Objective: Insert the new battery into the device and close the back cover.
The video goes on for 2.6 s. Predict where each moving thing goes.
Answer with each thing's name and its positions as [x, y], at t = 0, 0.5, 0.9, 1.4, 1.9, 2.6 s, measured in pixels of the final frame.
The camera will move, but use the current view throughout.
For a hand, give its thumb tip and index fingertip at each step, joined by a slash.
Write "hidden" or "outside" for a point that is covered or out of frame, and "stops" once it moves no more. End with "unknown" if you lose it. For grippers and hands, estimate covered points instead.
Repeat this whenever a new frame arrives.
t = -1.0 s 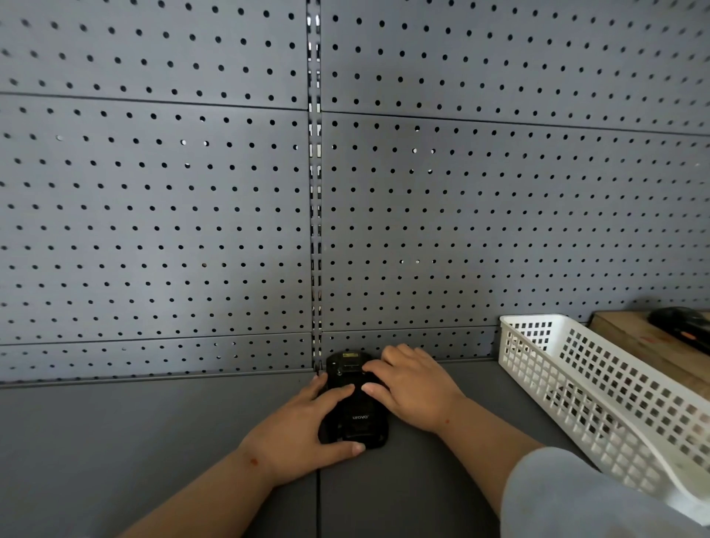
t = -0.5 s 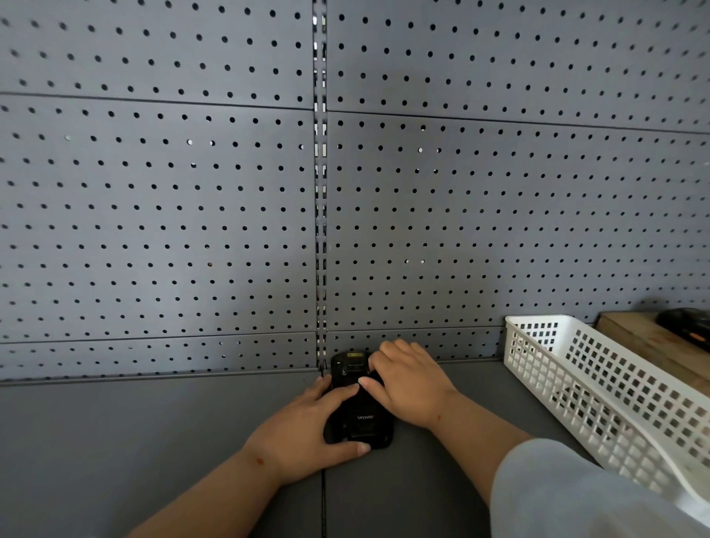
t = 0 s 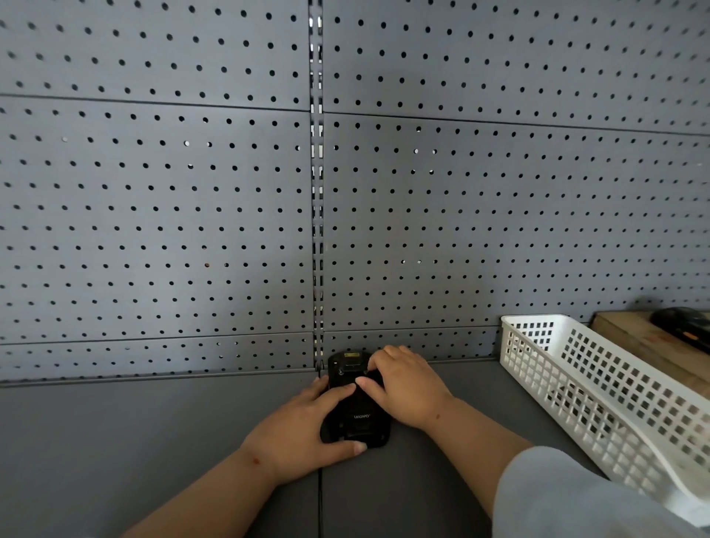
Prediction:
left hand: [363, 448]/[356, 377] [364, 448]/[356, 376] [362, 448]/[348, 360] [354, 448]/[353, 363] [355, 446]/[345, 366] [354, 447]/[343, 371]

